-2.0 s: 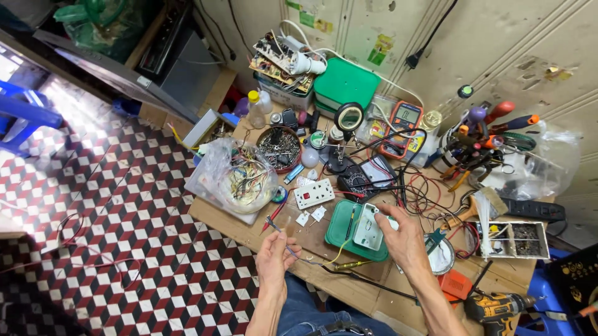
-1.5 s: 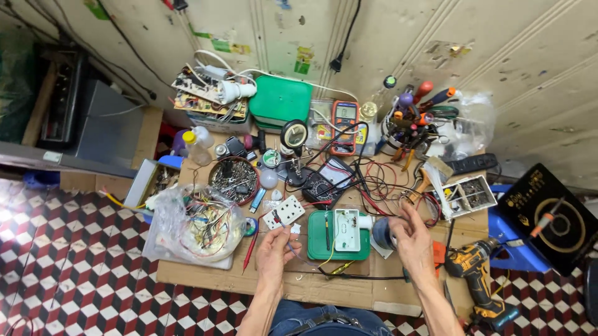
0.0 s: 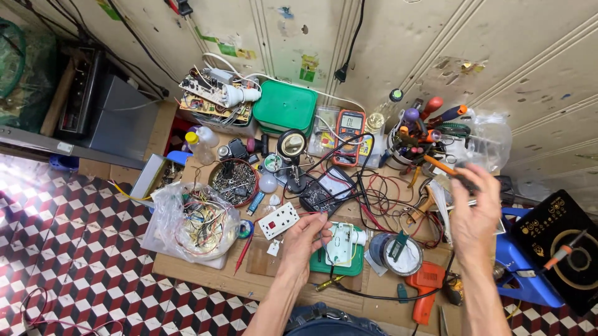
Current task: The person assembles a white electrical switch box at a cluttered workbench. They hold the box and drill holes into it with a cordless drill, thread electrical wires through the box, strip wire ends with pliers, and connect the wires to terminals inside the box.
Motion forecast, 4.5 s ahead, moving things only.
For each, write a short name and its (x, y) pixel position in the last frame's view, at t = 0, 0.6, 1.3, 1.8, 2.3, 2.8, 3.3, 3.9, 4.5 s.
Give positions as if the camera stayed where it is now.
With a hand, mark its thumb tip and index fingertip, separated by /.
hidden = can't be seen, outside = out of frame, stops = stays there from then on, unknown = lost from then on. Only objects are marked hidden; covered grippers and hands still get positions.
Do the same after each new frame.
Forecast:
black cable with blue and yellow wire ends: (335, 278) (330, 280) (314, 285) (308, 286) (309, 287) (309, 284) (307, 286) (305, 285) (301, 287)
orange-handled pliers: (447, 169) (392, 268) (343, 250) (334, 251) (326, 256) (329, 255) (329, 255) (330, 254) (321, 253)
left hand: (322, 218)/(324, 217) (319, 225)/(327, 223) (305, 239)/(312, 240) (299, 242)/(303, 242) (295, 240)/(303, 244) (301, 241)/(306, 243) (301, 244)/(305, 249) (299, 246)/(300, 233) (297, 240)/(299, 239)
right hand: (455, 183)/(456, 172) (375, 257)/(355, 234) (338, 264)/(344, 266) (329, 264)/(336, 284) (322, 267)/(318, 246) (322, 264)/(320, 240) (323, 266)/(321, 242) (324, 261)/(340, 257) (322, 258)/(331, 254)

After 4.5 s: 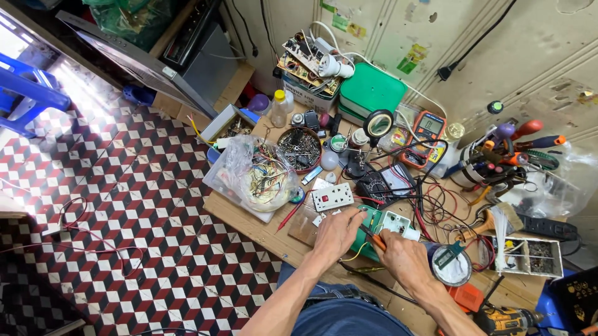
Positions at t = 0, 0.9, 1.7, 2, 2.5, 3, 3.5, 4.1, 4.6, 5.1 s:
black cable with blue and yellow wire ends: (343, 264) (334, 251) (350, 261) (356, 260) (365, 266) (364, 272) (362, 268) stops
orange-handled pliers: (374, 238) (377, 237) (384, 227) (410, 233) (399, 249) (392, 255) (389, 248) (394, 244) (391, 245) (391, 252)
left hand: (363, 215)/(360, 216) (280, 186)/(290, 187) (357, 244)/(359, 241) (356, 233)/(357, 231) (364, 234)/(362, 228) (368, 240)/(365, 230) (371, 241)/(370, 234) (371, 241)/(373, 235) (373, 242)/(375, 236) (378, 234)/(382, 233)
right hand: (374, 243)/(384, 243) (367, 243)/(363, 249) (383, 217)/(380, 211) (397, 226)/(392, 223) (391, 253)/(391, 257) (389, 262)/(388, 256) (395, 259)/(389, 234) (399, 257)/(393, 231) (396, 256)/(400, 245) (387, 256)/(401, 252)

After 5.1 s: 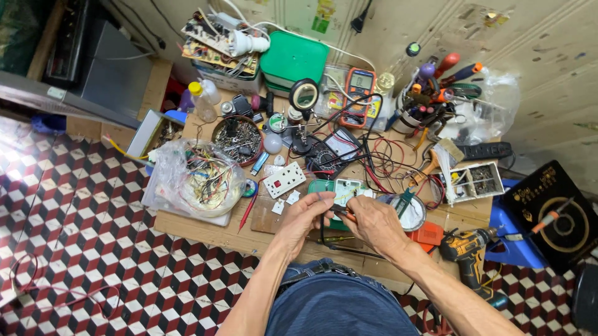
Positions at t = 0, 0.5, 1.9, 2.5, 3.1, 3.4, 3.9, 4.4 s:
white plastic switch box: (346, 193) (346, 193) (346, 193) (346, 193) (346, 193) (346, 193) (351, 197) (353, 204)
black cable with blue and yellow wire ends: (322, 233) (321, 229) (348, 243) (354, 243) (357, 259) (357, 254) (374, 247) (374, 235)
orange-handled pliers: (346, 214) (343, 218) hidden (448, 222) stops
left hand: (329, 201)/(334, 197) (335, 203)/(335, 204) (345, 221)/(339, 208) (345, 230)/(350, 220) (353, 248)/(356, 242) (352, 220)/(356, 226) (343, 224)/(352, 213) (355, 218)/(357, 209)
right hand: (344, 218)/(354, 211) (343, 223)/(357, 217) (442, 189)/(432, 188) (368, 245)/(354, 238) (357, 260)/(347, 257) (358, 261)/(355, 259) (374, 251)/(375, 248) (371, 230)/(371, 229)

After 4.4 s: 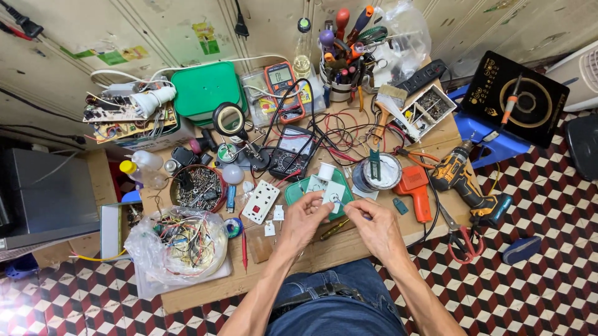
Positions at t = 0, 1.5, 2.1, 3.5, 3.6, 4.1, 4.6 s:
black cable with blue and yellow wire ends: (355, 211) (344, 208) (343, 214) (347, 210) (346, 210) (344, 204) (344, 202)

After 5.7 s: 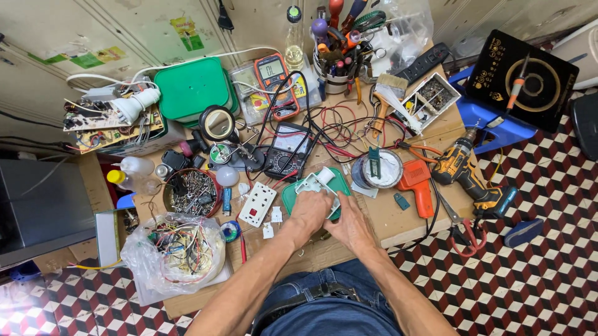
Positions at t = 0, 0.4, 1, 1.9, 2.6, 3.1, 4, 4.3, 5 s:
white plastic switch box: (318, 191) (321, 196) (319, 188) (313, 199) (295, 196) (302, 200) (301, 200) (297, 197) (302, 192)
black cable with blue and yellow wire ends: (336, 210) (336, 215) (342, 210) (348, 221) (339, 222) (344, 224) (347, 231) (338, 220) (333, 217)
left hand: (323, 207)/(327, 200) (299, 194)/(300, 193) (285, 183)/(280, 179) (289, 223)/(277, 212) (300, 220)/(313, 205) (310, 224)/(318, 209) (316, 218)/(324, 208) (313, 213)/(321, 204) (318, 207)/(322, 201)
right hand: (325, 220)/(340, 190) (327, 220)/(342, 193) (324, 210)/(343, 186) (323, 235)/(344, 193) (340, 236)/(341, 222) (342, 231)/(343, 216) (333, 226)/(334, 218) (334, 218)/(325, 221) (336, 226)/(335, 219)

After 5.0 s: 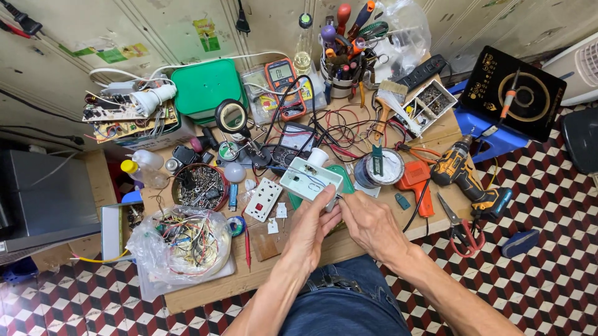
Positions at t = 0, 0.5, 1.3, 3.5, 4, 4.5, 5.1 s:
white plastic switch box: (311, 181) (314, 176) (314, 180) (305, 168) (303, 173) (301, 177) (340, 159)
black cable with blue and yellow wire ends: (342, 200) (363, 216) (352, 222) hidden hidden (328, 215) (373, 180)
green utility knife: (374, 31) (374, 31) (374, 31) (374, 31) (366, 22) (397, 10) (424, 143)
left hand: (328, 191)/(330, 189) (329, 188)/(335, 188) (323, 192)/(328, 202) unknown
right hand: (344, 208)/(344, 201) (349, 195)/(344, 207) (351, 225)/(348, 223) (362, 77)/(358, 70) (375, 11)/(378, 3) (415, 6)/outside (440, 148)/(413, 145)

